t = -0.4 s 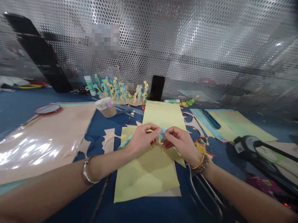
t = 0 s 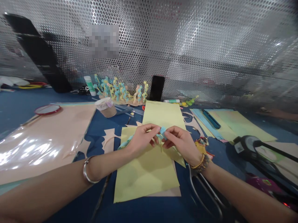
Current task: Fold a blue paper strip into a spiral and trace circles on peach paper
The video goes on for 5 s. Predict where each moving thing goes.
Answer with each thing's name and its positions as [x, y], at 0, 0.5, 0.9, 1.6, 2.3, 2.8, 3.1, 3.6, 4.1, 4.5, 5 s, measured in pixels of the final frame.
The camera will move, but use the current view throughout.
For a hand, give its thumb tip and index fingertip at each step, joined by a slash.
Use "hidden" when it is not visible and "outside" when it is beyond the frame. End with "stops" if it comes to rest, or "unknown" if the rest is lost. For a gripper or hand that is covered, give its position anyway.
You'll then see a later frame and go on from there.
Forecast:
left hand: [161, 128]/[161, 132] [165, 132]/[163, 135] [164, 131]/[163, 135] [162, 130]/[162, 135] [163, 129]/[164, 132] [164, 131]/[165, 134] stops
right hand: [164, 132]/[165, 136] [164, 132]/[165, 136] [165, 131]/[165, 131] [165, 134]/[161, 129] [166, 135]/[160, 128] [166, 130]/[165, 132] [167, 130]/[167, 133] [165, 131]/[165, 130] [166, 129]/[166, 131] stops

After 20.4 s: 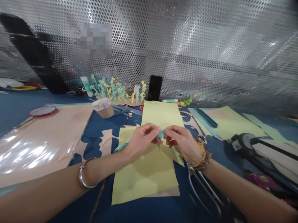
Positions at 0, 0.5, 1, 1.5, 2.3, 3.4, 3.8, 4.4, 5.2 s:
right hand: [164, 130]/[165, 136] [164, 130]/[164, 135] [165, 129]/[166, 135] [165, 129]/[166, 136] [165, 128]/[163, 133] [163, 130]/[163, 135] [164, 129]/[164, 135] [164, 131]/[165, 137] [166, 136]/[164, 133]

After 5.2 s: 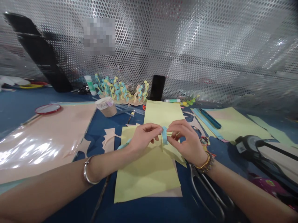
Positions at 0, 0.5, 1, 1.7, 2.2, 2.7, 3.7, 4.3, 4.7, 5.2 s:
light blue paper strip: [165, 135] [179, 137] [166, 118] [168, 120] [166, 132] [166, 135] [166, 139] [169, 130] [171, 124] [168, 124]
left hand: [163, 129]/[163, 133] [165, 131]/[164, 133] [164, 131]/[164, 135] [165, 133]/[163, 136] [165, 133]/[163, 137] [165, 132]/[165, 136] [167, 132]/[166, 136] [165, 130]/[164, 133] [167, 134]/[166, 133] [166, 134]/[165, 131]
right hand: [169, 136]/[166, 133] [166, 133]/[170, 132] [166, 132]/[167, 130] [171, 130]/[170, 129] [168, 132]/[168, 132] stops

